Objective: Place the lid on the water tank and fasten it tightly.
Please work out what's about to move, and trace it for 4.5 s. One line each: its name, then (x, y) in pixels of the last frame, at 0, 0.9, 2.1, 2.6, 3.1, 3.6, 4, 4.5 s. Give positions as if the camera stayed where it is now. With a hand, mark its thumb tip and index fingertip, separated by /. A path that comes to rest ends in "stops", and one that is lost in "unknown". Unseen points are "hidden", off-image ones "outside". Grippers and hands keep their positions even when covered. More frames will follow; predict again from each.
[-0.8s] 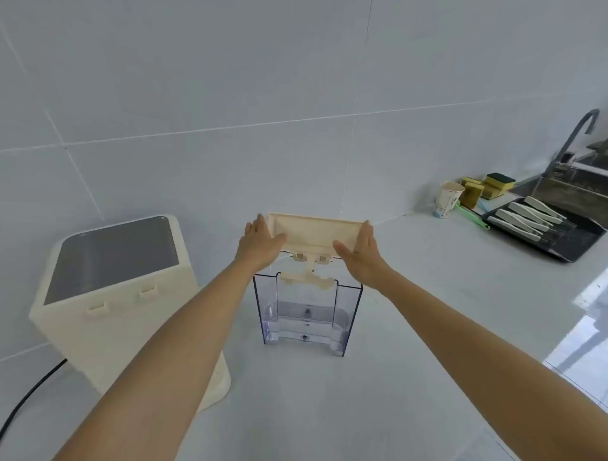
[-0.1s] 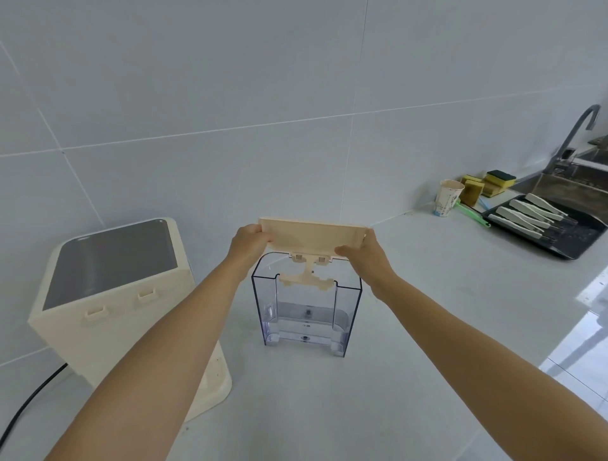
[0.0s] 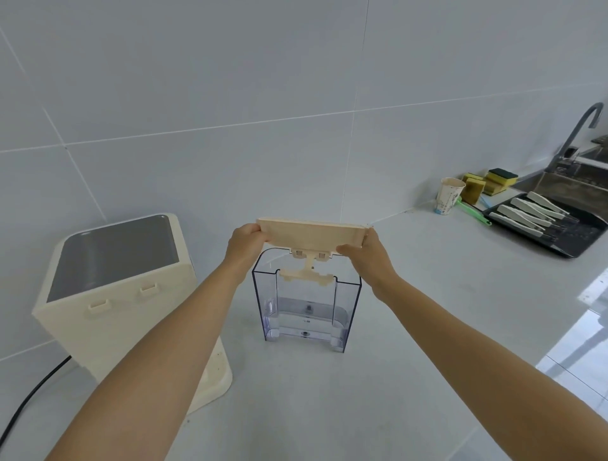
cream plastic tank lid: (312, 236) (309, 263) (304, 263) (306, 269) (296, 270) (303, 265) (297, 271) (290, 275)
clear plastic water tank: (307, 302) (306, 311) (314, 312) (318, 323) (294, 334) (295, 337) (296, 346) (297, 323)
left hand: (269, 235)/(274, 231) (264, 286)/(259, 260) (313, 264)/(273, 276) (319, 256)/(281, 257) (320, 273)/(306, 258) (325, 277)/(300, 250) (306, 292)/(298, 265) (281, 294)/(276, 259)
right hand: (338, 246)/(350, 231) (337, 303)/(350, 279) (338, 252)/(334, 255) (324, 278)/(344, 283) (297, 295)/(311, 303) (303, 239)/(310, 226) (276, 247)/(275, 251) (294, 250)/(299, 256)

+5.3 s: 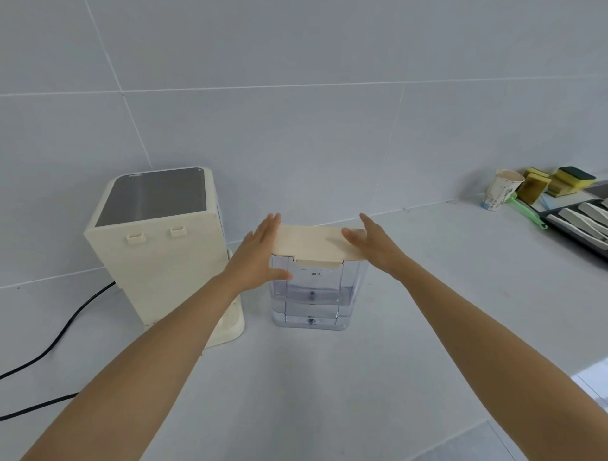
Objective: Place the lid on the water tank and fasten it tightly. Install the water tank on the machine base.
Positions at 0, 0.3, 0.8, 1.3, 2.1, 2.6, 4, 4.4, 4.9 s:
cream plastic tank lid: (316, 242) (318, 242) (319, 239) (309, 240) (201, 198) (146, 196) (164, 226) (166, 234) (168, 235)
clear plastic water tank: (314, 290) (313, 290) (313, 287) (307, 287) (215, 267) (165, 271) (174, 288) (175, 293) (176, 294)
left hand: (293, 274)/(277, 213) (297, 275)/(267, 231) (300, 284)/(278, 247) (290, 285)/(272, 250) (184, 271)/(153, 236) (131, 278)/(118, 239) (142, 296)/(128, 256) (146, 300)/(130, 265) (146, 302)/(132, 268)
right hand: (342, 229)/(358, 213) (335, 275)/(367, 237) (331, 293)/(352, 259) (323, 293)/(340, 261) (239, 267)/(251, 237) (194, 264)/(200, 232) (194, 284)/(210, 254) (197, 290)/(213, 258) (198, 292)/(214, 260)

